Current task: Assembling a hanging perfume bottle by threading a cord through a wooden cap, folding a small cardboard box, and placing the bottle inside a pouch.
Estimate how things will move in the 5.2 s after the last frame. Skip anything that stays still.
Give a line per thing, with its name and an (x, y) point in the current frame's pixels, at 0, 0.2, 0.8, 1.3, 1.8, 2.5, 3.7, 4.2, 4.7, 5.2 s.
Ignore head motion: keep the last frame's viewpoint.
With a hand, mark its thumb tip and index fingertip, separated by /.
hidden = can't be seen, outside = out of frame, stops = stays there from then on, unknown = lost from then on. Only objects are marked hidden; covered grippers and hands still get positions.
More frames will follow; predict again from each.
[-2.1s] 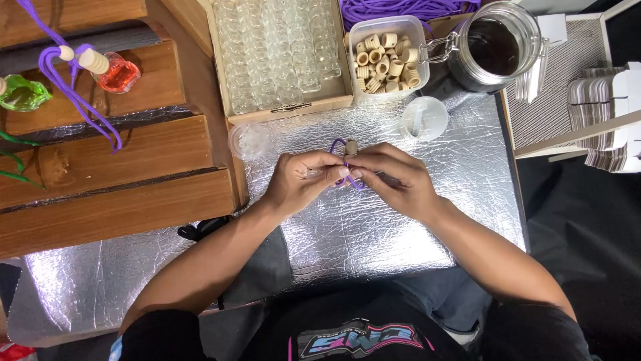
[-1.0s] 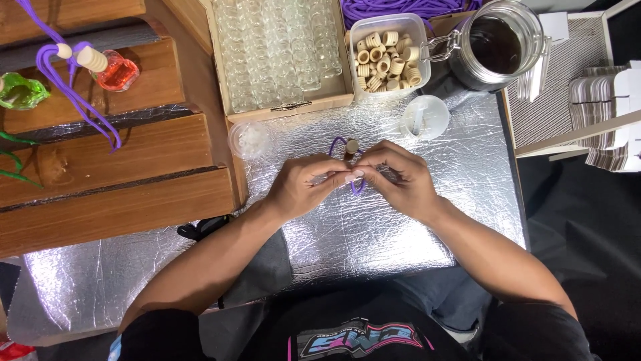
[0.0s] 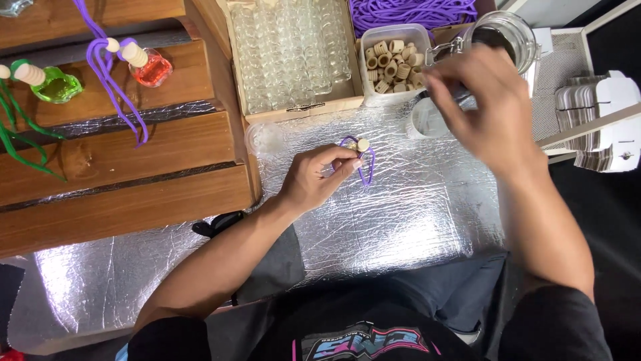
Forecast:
small wooden bead: hidden hidden hidden hidden (378, 134) (381, 138) (371, 142) (365, 145) stops
right hand: (424, 79)/(429, 77) (398, 46)/(410, 45) (418, 43)/(405, 63) (382, 93)/(382, 84) (380, 143)/(373, 126) (384, 142)/(377, 127) (370, 150)/(373, 136) (372, 146)/(365, 133) (369, 148)/(360, 137) (367, 155)/(360, 139)

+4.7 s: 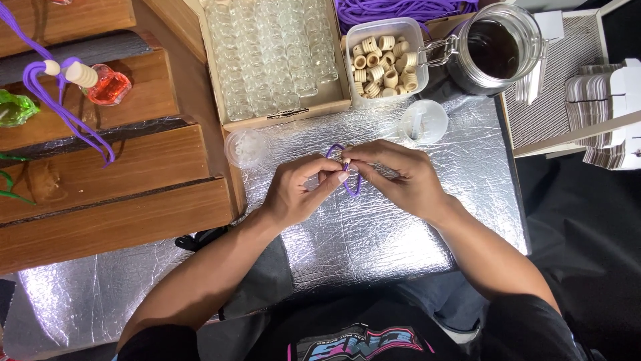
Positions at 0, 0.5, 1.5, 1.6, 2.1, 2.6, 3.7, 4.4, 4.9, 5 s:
small perfume bottle with wooden cap and purple cord: (344, 155) (345, 155) (349, 154) (349, 155) (349, 154) (348, 154) (349, 155) (351, 137) stops
left hand: (341, 177)/(344, 178) (338, 176)/(341, 179) (340, 177)/(345, 173) (333, 178)/(341, 161) (342, 176)/(345, 170) (343, 175)/(346, 170) (349, 187)/(351, 195) (351, 182)/(352, 193) (349, 177)/(351, 188) (346, 175)/(350, 187)
right hand: (353, 164)/(342, 154) (352, 171)/(342, 156) (352, 165)/(348, 162) (353, 163)/(350, 162) (354, 164)/(353, 163) (395, 144)/(392, 144) (358, 169)/(356, 160) (351, 141)/(350, 126) (359, 143)/(359, 132) (359, 150)/(358, 149)

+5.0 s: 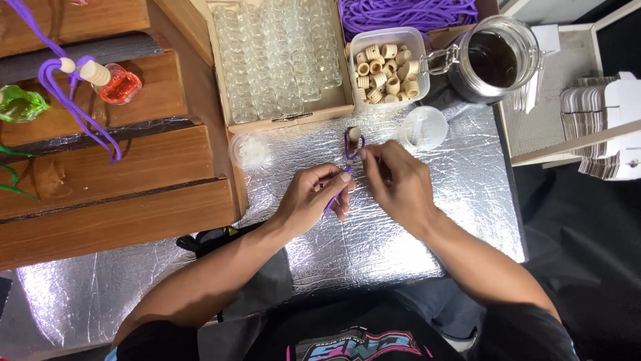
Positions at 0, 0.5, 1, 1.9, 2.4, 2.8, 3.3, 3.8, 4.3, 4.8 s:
small wooden bead: (350, 162) (351, 163) (353, 157) (357, 146) (357, 145) (356, 145) (357, 144) (360, 142) stops
left hand: (350, 178)/(352, 190) (351, 176)/(357, 185) (353, 183)/(358, 192) (356, 191)/(358, 195) (356, 196)/(356, 200) (357, 187)/(355, 189) (354, 193)/(353, 196) (355, 182)/(357, 187) (352, 186)/(359, 195) (356, 189)/(356, 190)
right hand: (363, 154)/(361, 153) (354, 161)/(348, 175) (355, 157)/(350, 166) (358, 146)/(354, 156) (358, 145)/(355, 153) (356, 146)/(352, 151) (357, 146)/(355, 152) (361, 141)/(357, 148) stops

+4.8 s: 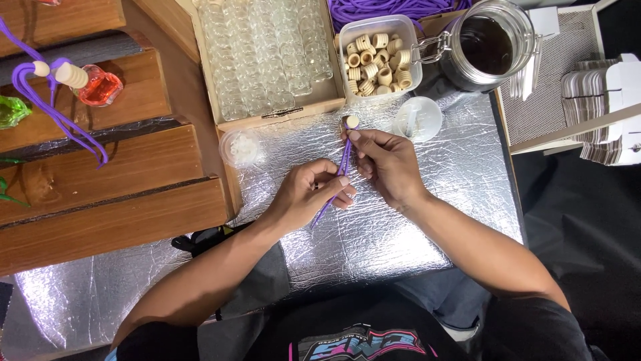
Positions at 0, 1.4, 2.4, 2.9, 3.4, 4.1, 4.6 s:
small perfume bottle with wooden cap and purple cord: (351, 124) (352, 122) (352, 120) (346, 123) (343, 127) (338, 133) (332, 147)
small wooden bead: (351, 133) (352, 132) (351, 130) (346, 130) (344, 133) (330, 135) (322, 144)
left hand: (348, 184)/(349, 185) (348, 188)/(352, 196) (347, 187)/(352, 198) (326, 157)/(333, 160) (332, 157)/(331, 126) (326, 145)/(325, 126) (319, 147)/(325, 142)
right hand: (352, 134)/(349, 141) (354, 130)/(349, 139) (350, 128)/(344, 139) (350, 153)/(350, 156) (352, 151)/(351, 130) (340, 158)/(341, 146) (335, 160)/(334, 136)

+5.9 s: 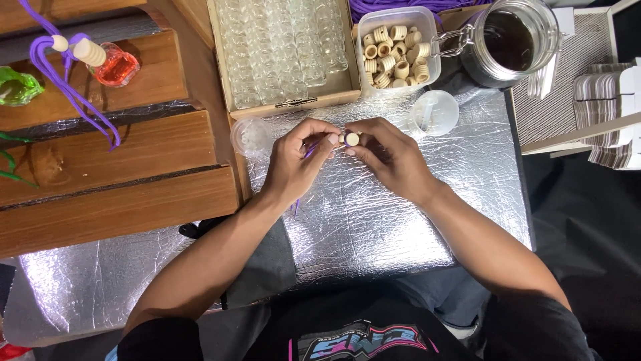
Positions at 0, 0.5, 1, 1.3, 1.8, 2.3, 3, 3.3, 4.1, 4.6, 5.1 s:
left hand: (332, 139)/(337, 136) (336, 146)/(342, 137) (333, 152)/(334, 144) (336, 154)/(336, 149) (336, 154)/(336, 155) (336, 153)/(337, 151) (339, 156)/(341, 153) (338, 153)/(343, 150) (332, 150)/(338, 151) (312, 143)/(323, 133) (331, 156)/(338, 146)

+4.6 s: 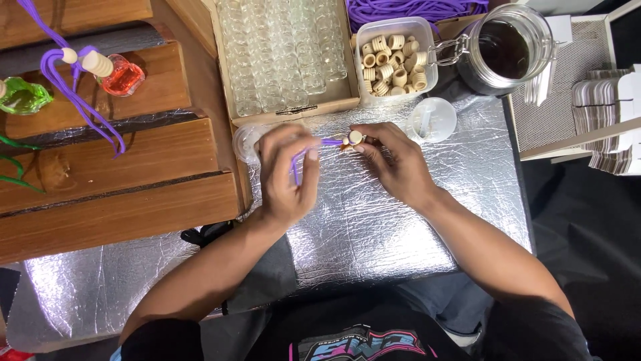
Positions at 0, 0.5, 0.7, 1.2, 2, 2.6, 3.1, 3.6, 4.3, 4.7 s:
small perfume bottle with wooden cap and purple cord: (354, 140) (347, 136) (345, 128) (341, 124) (338, 118) stops
small wooden bead: (346, 141) (338, 134) (336, 128) (331, 125) (329, 119) stops
left hand: (310, 150)/(321, 140) (329, 162)/(336, 152) (329, 161)/(333, 140) (327, 161)/(330, 134) (326, 160)/(328, 125) (331, 165)/(342, 164) (336, 180)/(348, 170) (354, 247)/(377, 200) (533, 200)/(533, 198) outside/(633, 183)
right hand: (356, 146)/(350, 130) (349, 141)/(346, 124) (353, 136)/(349, 121) (360, 135)/(348, 124) (356, 138)/(345, 120) (348, 151)/(344, 147) (355, 177)/(345, 166) (414, 226)/(405, 209) (573, 217)/(561, 213) outside

